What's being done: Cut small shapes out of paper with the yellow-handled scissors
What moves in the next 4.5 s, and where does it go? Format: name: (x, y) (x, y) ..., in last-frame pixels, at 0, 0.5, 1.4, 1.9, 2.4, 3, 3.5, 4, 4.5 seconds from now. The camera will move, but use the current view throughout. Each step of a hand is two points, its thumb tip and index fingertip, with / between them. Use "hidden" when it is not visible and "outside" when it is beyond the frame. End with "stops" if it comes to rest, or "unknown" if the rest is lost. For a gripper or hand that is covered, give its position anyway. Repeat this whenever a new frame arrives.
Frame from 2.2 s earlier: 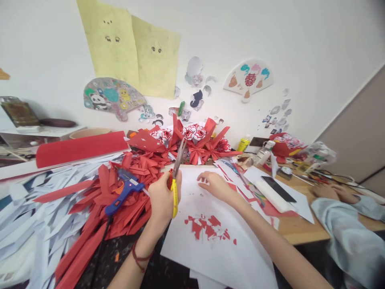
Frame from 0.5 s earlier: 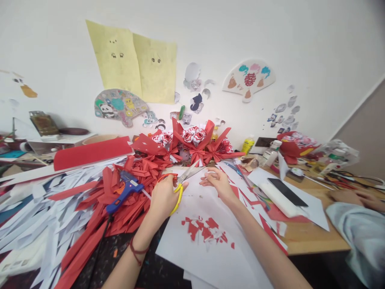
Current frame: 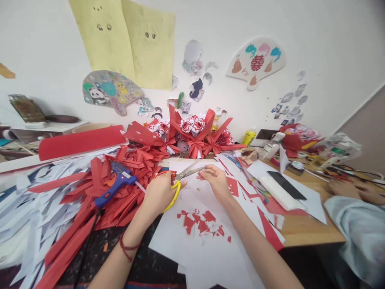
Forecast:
yellow and red handled scissors: (179, 177) (181, 180) (183, 180) (184, 180) (183, 179) (186, 179) (189, 180) (189, 179) (192, 181)
small folded white paper piece: (200, 168) (198, 172) (199, 172) (200, 172) (199, 170) (200, 169) (200, 168) (199, 170) (201, 181)
left hand: (183, 181)/(173, 183) (186, 185)/(177, 184) (187, 186)/(178, 186) (189, 186)/(179, 186) (189, 184)/(179, 186) (192, 184)/(182, 187) (195, 185)/(183, 190) (194, 184)/(183, 189) (190, 182)/(184, 172)
right hand: (202, 172)/(204, 169) (199, 176)/(198, 175) (200, 179)/(202, 174) (201, 179)/(202, 174) (199, 177)/(200, 172) (200, 175)/(203, 174) (200, 175)/(203, 176) (200, 173)/(201, 173) (199, 178)/(198, 181)

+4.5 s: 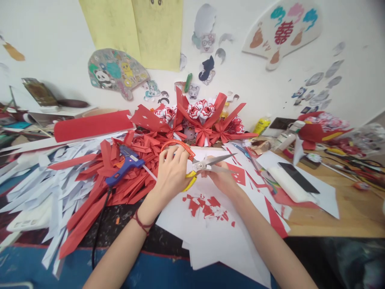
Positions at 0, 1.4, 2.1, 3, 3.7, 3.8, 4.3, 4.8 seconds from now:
yellow and red handled scissors: (198, 166) (184, 154) (191, 165) (192, 166) (195, 166) (196, 166) (196, 167) (190, 160)
small folded white paper piece: (208, 167) (208, 161) (210, 157) (210, 157) (209, 153) (209, 154) (205, 156) (217, 153)
left hand: (196, 168)/(191, 158) (193, 162)/(185, 158) (196, 172)/(190, 166) (197, 172)/(189, 167) (202, 172)/(192, 173) (203, 172)/(193, 173) (204, 173)/(193, 176) (195, 166)/(185, 162)
right hand: (206, 163)/(205, 167) (211, 160)/(209, 160) (214, 160)/(213, 157) (214, 161)/(212, 156) (215, 159)/(212, 159) (214, 159)/(212, 160) (209, 161)/(209, 162) (223, 153)/(219, 154)

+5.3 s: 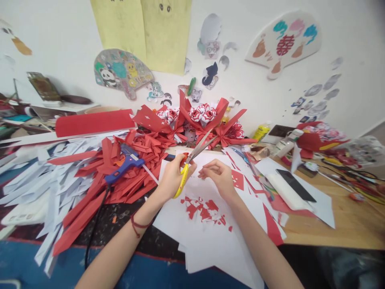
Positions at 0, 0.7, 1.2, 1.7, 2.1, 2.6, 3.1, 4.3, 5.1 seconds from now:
yellow and red handled scissors: (188, 160) (181, 158) (182, 158) (183, 160) (184, 162) (186, 163) stops
small folded white paper piece: (199, 169) (184, 188) (194, 172) (195, 167) (196, 171) (197, 172) (195, 172) (195, 173) (211, 152)
left hand: (195, 164)/(190, 163) (187, 162)/(184, 163) (192, 164)/(188, 169) (193, 169)/(189, 168) (192, 170)/(189, 169) (192, 171)/(189, 169) (192, 171)/(189, 170) (194, 171)/(190, 172) (192, 171)/(183, 166)
right hand: (205, 168)/(206, 167) (188, 197)/(187, 190) (200, 173)/(201, 176) (204, 172)/(200, 165) (200, 171)/(199, 174) (201, 172)/(201, 174) (201, 174)/(201, 175) (200, 177)/(199, 177) (216, 156)/(217, 156)

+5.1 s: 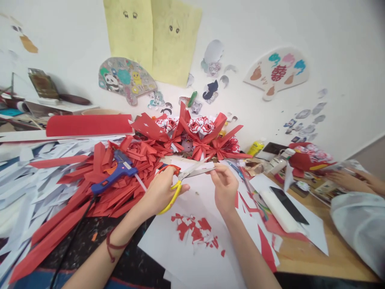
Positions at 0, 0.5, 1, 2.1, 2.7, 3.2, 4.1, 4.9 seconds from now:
yellow and red handled scissors: (182, 176) (185, 179) (186, 180) (187, 180) stops
left hand: (187, 184)/(178, 178) (192, 188)/(182, 182) (190, 187)/(183, 180) (191, 188)/(183, 180) (192, 188)/(183, 180) (192, 189)/(183, 180) (193, 188)/(183, 182) (195, 188)/(184, 189)
right hand: (212, 171)/(213, 171) (206, 175)/(208, 173) (205, 176)/(206, 169) (205, 176)/(207, 169) (206, 176)/(207, 170) (206, 177)/(208, 170) (206, 176)/(207, 175) (204, 175)/(205, 175)

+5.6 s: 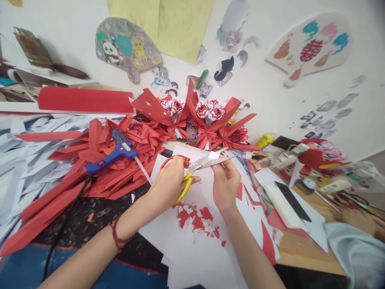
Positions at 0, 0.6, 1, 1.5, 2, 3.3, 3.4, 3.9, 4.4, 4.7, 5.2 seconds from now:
yellow and red handled scissors: (192, 168) (192, 168) (192, 168) (188, 166) (190, 168) (190, 166) (189, 165) (180, 154) (177, 154) (179, 155) (175, 154)
small folded white paper piece: (214, 157) (212, 156) (211, 155) (207, 155) (209, 157) (212, 162) (218, 160) (196, 166) (209, 166) (196, 173) (198, 168)
left hand: (197, 175)/(184, 171) (199, 176)/(186, 172) (200, 177)/(186, 173) (194, 172)/(182, 171) (197, 176)/(186, 173) (190, 170)/(181, 165) (187, 169)/(178, 165) (196, 169)/(187, 164) (195, 168)/(186, 165) (194, 170)/(187, 166) (194, 166)/(190, 164)
right hand: (214, 163)/(214, 159) (215, 164)/(213, 161) (216, 163)/(213, 160) (207, 166)/(207, 163) (211, 165)/(211, 164) (218, 161)/(217, 160) (225, 160)/(223, 159) (202, 169)/(200, 170) (209, 170)/(209, 162) (204, 175)/(199, 172) (204, 172)/(203, 171)

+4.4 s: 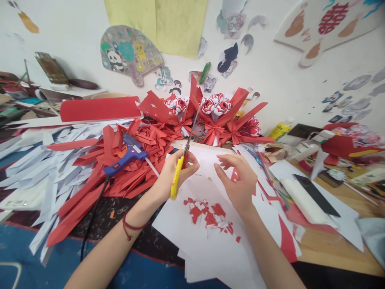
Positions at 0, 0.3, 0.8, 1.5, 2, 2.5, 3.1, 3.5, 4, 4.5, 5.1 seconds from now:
yellow and red handled scissors: (184, 153) (186, 154) (182, 153) (182, 153) (187, 153) (197, 166) (198, 166) (198, 166) stops
small folded white paper piece: (217, 163) (205, 170) (206, 165) (203, 165) (207, 164) (223, 153) (218, 156) (218, 156) (218, 156) (218, 154) (220, 153)
left hand: (203, 165)/(194, 163) (202, 168)/(195, 164) (202, 164)/(197, 162) (203, 164)/(193, 158) (202, 163)/(196, 159) (205, 177)/(194, 168) (206, 177)/(195, 167) (206, 177)/(195, 167) (204, 175)/(194, 167) (206, 176)/(196, 166) (209, 176)/(196, 173)
right hand: (218, 166)/(217, 159) (213, 172)/(207, 169) (213, 168)/(211, 168) (205, 171)/(205, 171) (212, 167)/(212, 167) (226, 161)/(228, 160) (220, 164)/(223, 157) (220, 164)/(222, 157) (220, 164)/(222, 156) (220, 163)/(222, 155) (219, 161)/(220, 160)

